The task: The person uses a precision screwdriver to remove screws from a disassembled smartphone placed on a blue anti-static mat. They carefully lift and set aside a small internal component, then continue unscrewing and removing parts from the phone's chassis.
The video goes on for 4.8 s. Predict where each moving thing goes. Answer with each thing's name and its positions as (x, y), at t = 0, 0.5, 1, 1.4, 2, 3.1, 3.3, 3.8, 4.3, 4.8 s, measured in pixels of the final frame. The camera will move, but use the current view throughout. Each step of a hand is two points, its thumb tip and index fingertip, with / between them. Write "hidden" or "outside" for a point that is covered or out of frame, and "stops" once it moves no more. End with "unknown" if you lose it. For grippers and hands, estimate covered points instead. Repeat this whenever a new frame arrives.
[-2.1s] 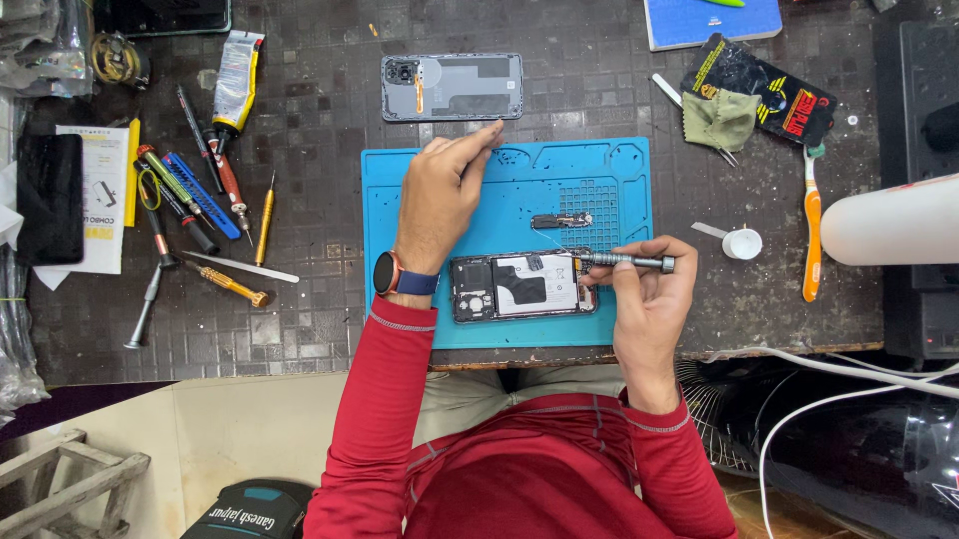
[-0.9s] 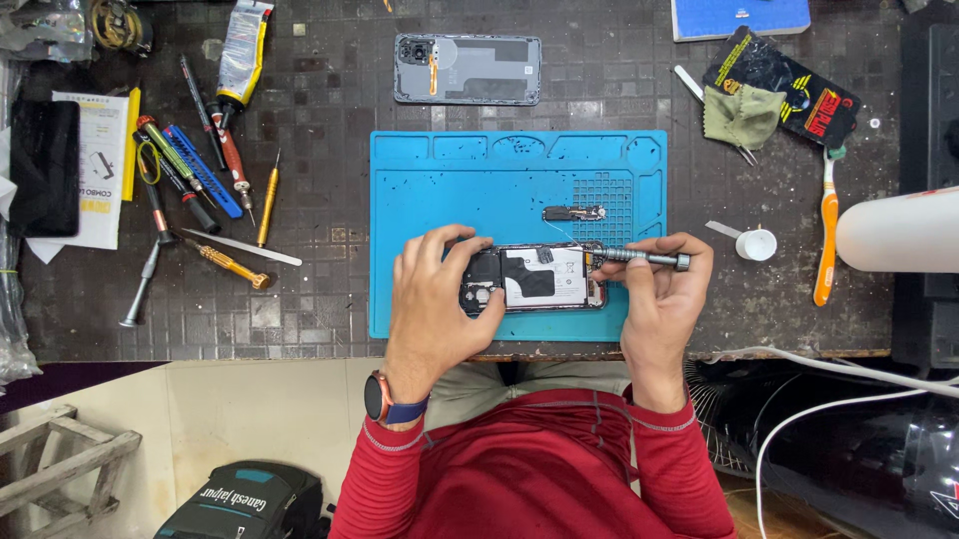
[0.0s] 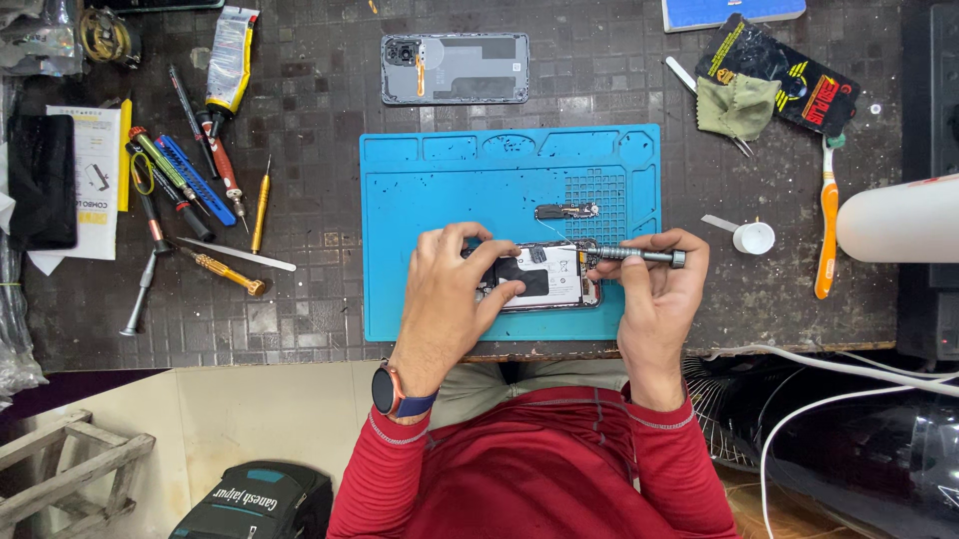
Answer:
black motherboard cover with graphite flap: (491, 275) (491, 275) (491, 275) (491, 276) (484, 277) (470, 277) (480, 280) stops
left hand: (518, 290)/(511, 251) (540, 305)/(512, 257) (534, 294)/(518, 263) (541, 301)/(527, 273) (503, 272)/(499, 266) (477, 265)/(478, 255) (477, 291)/(469, 256) (490, 303)/(441, 257) (491, 305)/(438, 249) (495, 299)/(440, 246)

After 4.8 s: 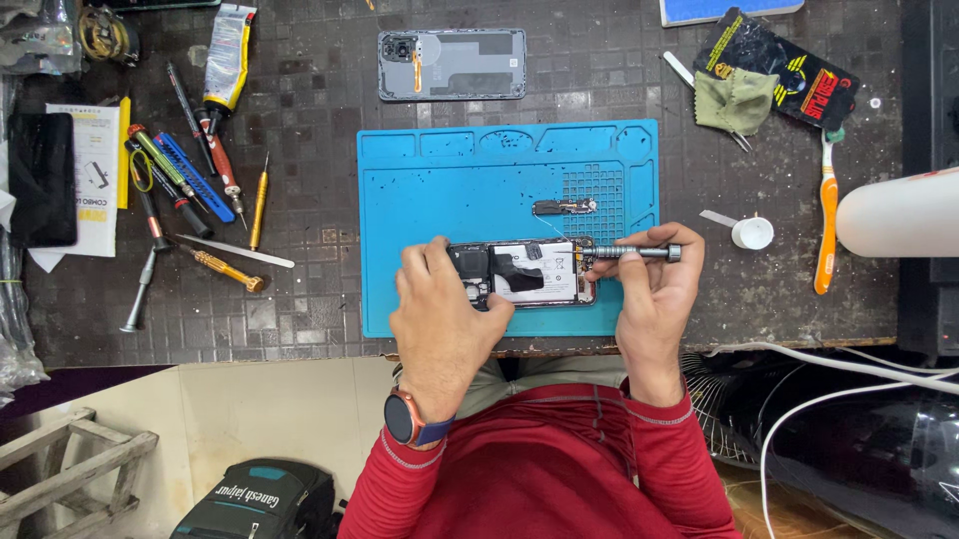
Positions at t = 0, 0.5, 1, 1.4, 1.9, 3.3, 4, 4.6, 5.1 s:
black motherboard cover with graphite flap: (479, 274) (483, 271) (486, 269) (485, 268) (484, 270) (473, 267) (425, 256) (390, 215) (412, 114)
left hand: (493, 295)/(438, 242) (491, 296)/(448, 251) (493, 295)/(448, 252) (492, 286)/(444, 241) (489, 303)/(443, 240) (467, 282)/(444, 243) (421, 269)/(424, 261) (386, 228)/(387, 216) (391, 116)/(390, 99)
right hand: (630, 250)/(653, 233) (631, 250)/(654, 232) (632, 249)/(655, 231) (632, 249)/(655, 231) (631, 249)/(654, 231) (629, 232)/(655, 211) (629, 232)/(655, 211) (632, 237)/(657, 218) (633, 244)/(657, 226)

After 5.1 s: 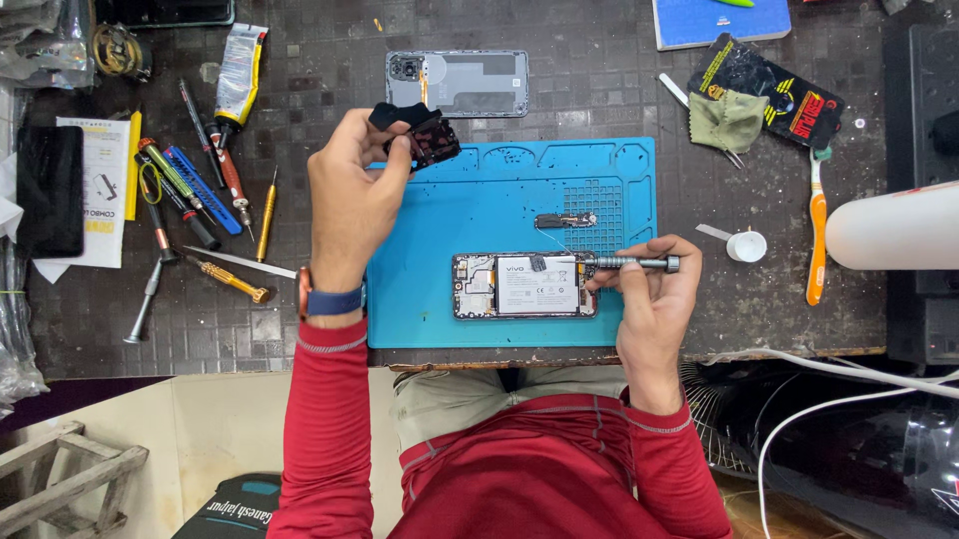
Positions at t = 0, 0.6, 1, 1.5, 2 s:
black motherboard cover with graphite flap: (421, 136) (430, 130) (410, 119) (416, 115) (427, 116)
left hand: (402, 138)/(401, 122) (414, 131)/(409, 108) (398, 126)/(392, 103) (404, 127)/(363, 88) (405, 133)/(380, 96)

